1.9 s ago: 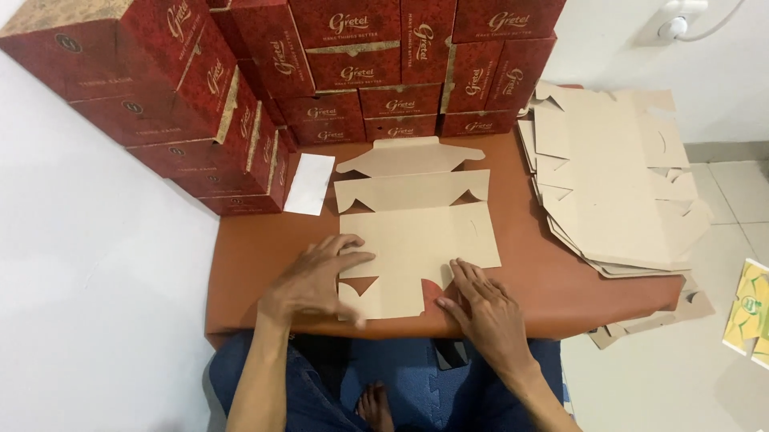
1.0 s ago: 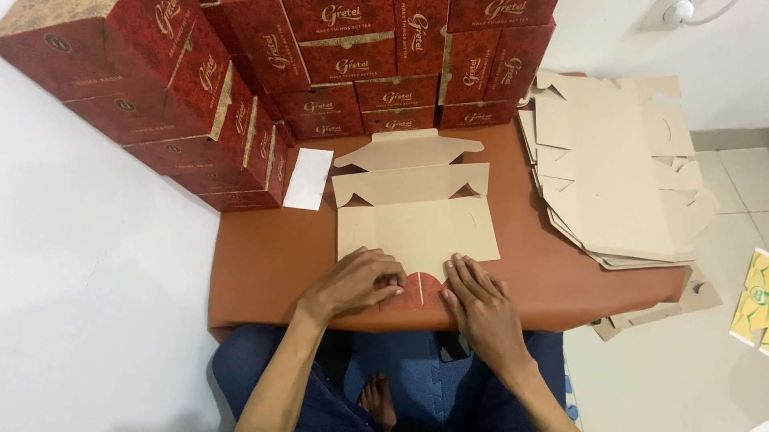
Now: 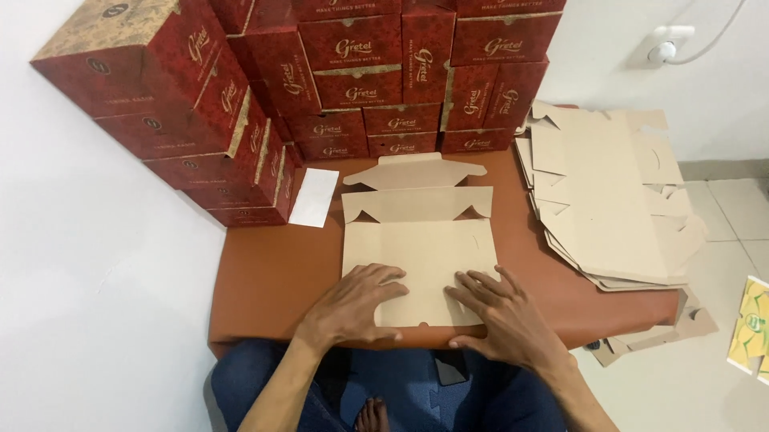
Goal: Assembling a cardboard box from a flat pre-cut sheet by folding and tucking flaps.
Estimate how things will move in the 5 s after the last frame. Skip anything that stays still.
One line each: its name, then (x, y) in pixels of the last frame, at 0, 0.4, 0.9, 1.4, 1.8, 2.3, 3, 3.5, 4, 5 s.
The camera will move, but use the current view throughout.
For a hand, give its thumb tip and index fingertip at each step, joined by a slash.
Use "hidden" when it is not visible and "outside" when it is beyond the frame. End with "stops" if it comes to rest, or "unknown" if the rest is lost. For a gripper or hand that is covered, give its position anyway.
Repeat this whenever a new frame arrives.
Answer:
red and tan folding cardboard box: (419, 248) (420, 253) (419, 240) (422, 238) (426, 247) (424, 258) (418, 281) (421, 281) (438, 245) (435, 241)
left hand: (396, 338)/(403, 294) (393, 353)/(402, 295) (403, 285)/(417, 256) (415, 297)/(420, 258) (418, 332)/(427, 296) (384, 323)/(417, 317) (349, 335)/(378, 328) (355, 330)/(382, 325) (344, 268)/(366, 238) (354, 288)/(373, 278)
right hand: (445, 346)/(449, 287) (453, 336)/(453, 291) (443, 269)/(436, 243) (430, 279)/(432, 245) (493, 220)/(491, 234) (480, 244)/(490, 205) (512, 224)/(517, 194) (501, 240)/(518, 201) (561, 255)/(564, 225) (450, 292)/(449, 279)

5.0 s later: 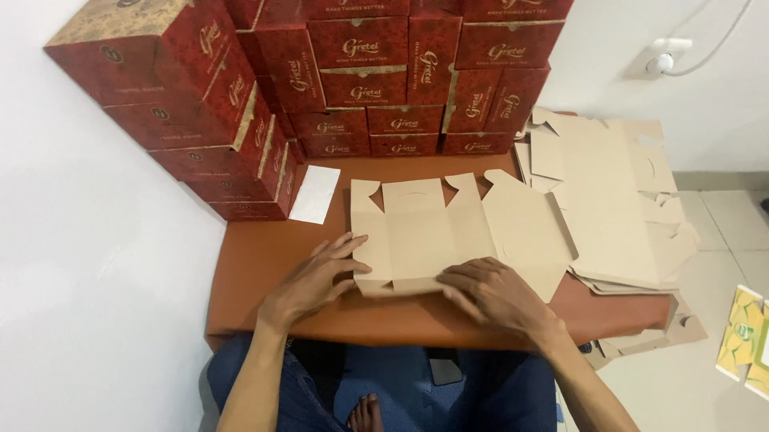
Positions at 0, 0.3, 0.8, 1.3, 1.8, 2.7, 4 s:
red and tan folding cardboard box: (433, 240) (434, 232) (434, 230) (434, 230) (432, 233) (435, 229) (417, 231)
left hand: (351, 285)/(370, 275) (362, 274)/(364, 273) (395, 262)/(393, 257) (405, 266)/(410, 257) (409, 268)/(413, 251) (407, 267)/(412, 246) (414, 279)/(416, 258)
right hand: (446, 291)/(445, 278) (445, 251)/(448, 254) (447, 254)/(446, 262) (450, 280)/(448, 246) (517, 308)/(503, 279) (480, 266)/(475, 255) (445, 269)/(449, 272)

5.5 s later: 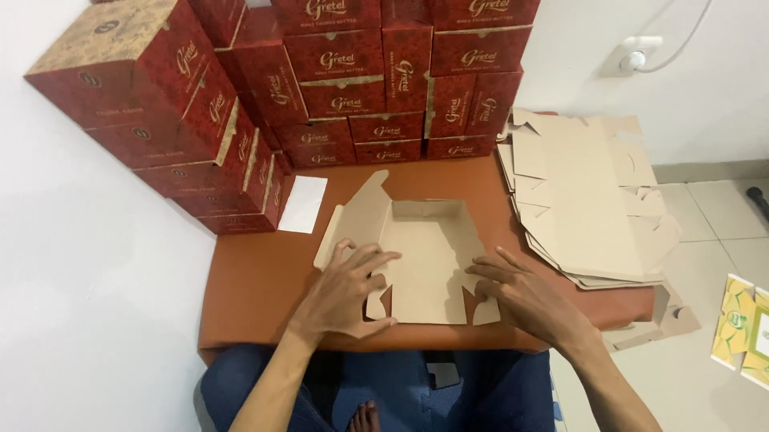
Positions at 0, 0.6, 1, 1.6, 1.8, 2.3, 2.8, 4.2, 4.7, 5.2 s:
red and tan folding cardboard box: (421, 254) (418, 243) (414, 237) (416, 236) (416, 238) (416, 235) (419, 234) (413, 234) (429, 247) (423, 241)
left hand: (396, 319)/(381, 293) (403, 284)/(409, 279) (401, 270)/(410, 263) (403, 273)/(407, 260) (387, 277)/(394, 252) (399, 268)/(404, 249) (406, 272)/(410, 255) (404, 273)/(406, 272) (386, 262)/(394, 258) (363, 249)/(382, 236)
right hand: (507, 291)/(484, 296) (488, 301)/(477, 298) (467, 283)/(463, 281) (444, 270)/(448, 258) (446, 266)/(454, 261) (442, 274)/(449, 266) (437, 273)/(442, 267) (426, 266)/(429, 264) (463, 226)/(462, 220) (459, 225)/(463, 218)

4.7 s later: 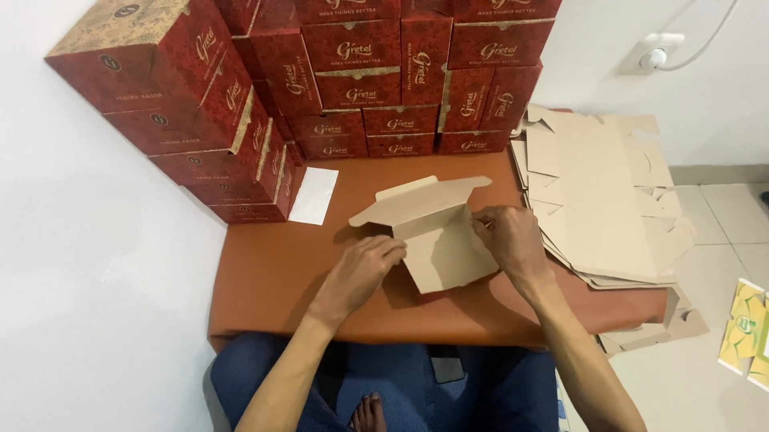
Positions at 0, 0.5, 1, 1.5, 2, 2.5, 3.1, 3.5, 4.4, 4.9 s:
white paper slip: (314, 194) (314, 194) (316, 193) (390, 189) (438, 240) (433, 240) (433, 240) (433, 240) hidden hidden
left hand: (395, 257)/(403, 253) (372, 243)/(392, 231) (331, 223)/(317, 219) (357, 219)/(360, 216) (398, 238)/(397, 225) (361, 203)/(361, 185) (367, 214)/(364, 193) (377, 234)/(377, 199) (387, 252)/(392, 220) (396, 254)/(412, 233)
right hand: (473, 224)/(473, 218) (470, 222)/(473, 215) (466, 212)/(473, 211) (461, 200)/(455, 173) (461, 214)/(467, 193) (499, 173)/(498, 170) (481, 206)/(489, 189) (479, 230)/(483, 189) (473, 245)/(464, 211) (461, 254)/(450, 235)

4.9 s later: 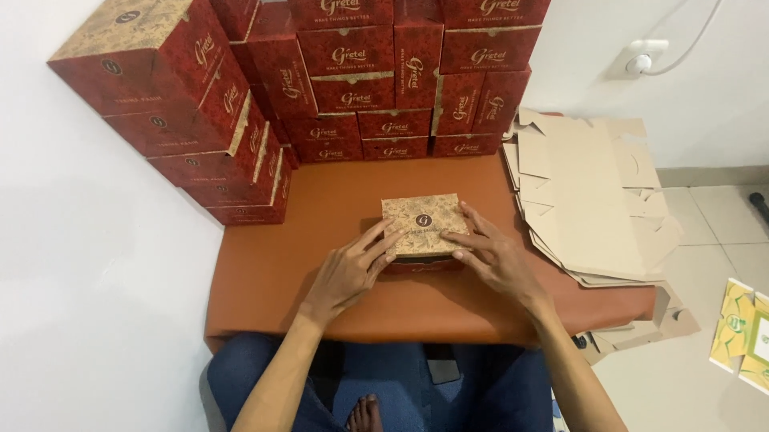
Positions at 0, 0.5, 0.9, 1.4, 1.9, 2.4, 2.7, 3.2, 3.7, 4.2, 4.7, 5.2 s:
red and tan folding cardboard box: (424, 233) (423, 234) (423, 234) (409, 229) (319, 242) (231, 248) (225, 248) (224, 248) (225, 251) (233, 254) stops
left hand: (389, 255)/(404, 234) (387, 257)/(402, 238) (387, 260)/(401, 240) (391, 271)/(397, 252) (341, 277)/(349, 252) (261, 270)/(259, 248) (258, 277)/(256, 250) (256, 281)/(255, 251) (253, 277)/(251, 248) (367, 257)/(363, 235) (530, 222)/(510, 216) (546, 216)/(548, 203)
right hand: (453, 254)/(442, 236) (451, 258)/(439, 244) (452, 254)/(438, 245) (446, 253)/(433, 234) (361, 230)/(345, 231) (279, 238)/(267, 232) (275, 244)/(261, 232) (286, 247)/(265, 230) (352, 257)/(339, 239) (561, 199)/(560, 184) (588, 226)/(624, 208) (602, 224)/(634, 206)

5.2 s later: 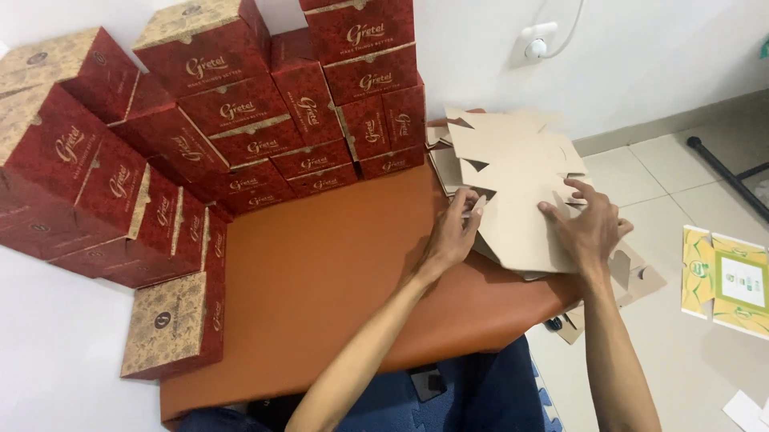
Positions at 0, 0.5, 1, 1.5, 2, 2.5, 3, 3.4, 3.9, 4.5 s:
flat pre-cut cardboard sheet: (521, 186) (522, 200) (534, 262) (391, 289) (380, 284) (375, 275) (371, 274) (370, 274) (366, 275) (360, 273)
left hand: (478, 215)/(478, 201) (503, 224)/(501, 218) (496, 318)/(504, 313) (310, 323)/(308, 309) (313, 270)/(292, 255) (314, 269)/(299, 252) (308, 268)/(292, 249) (304, 268)/(283, 244) (302, 266)/(292, 251) (329, 279)/(304, 249)
right hand: (539, 209)/(564, 184) (590, 211)/(582, 198) (595, 245)/(605, 199) (427, 246)/(418, 242) (397, 217)/(394, 204) (401, 213)/(402, 196) (407, 216)/(409, 185) (408, 219)/(408, 186) (410, 221)/(407, 202) (448, 285)/(451, 254)

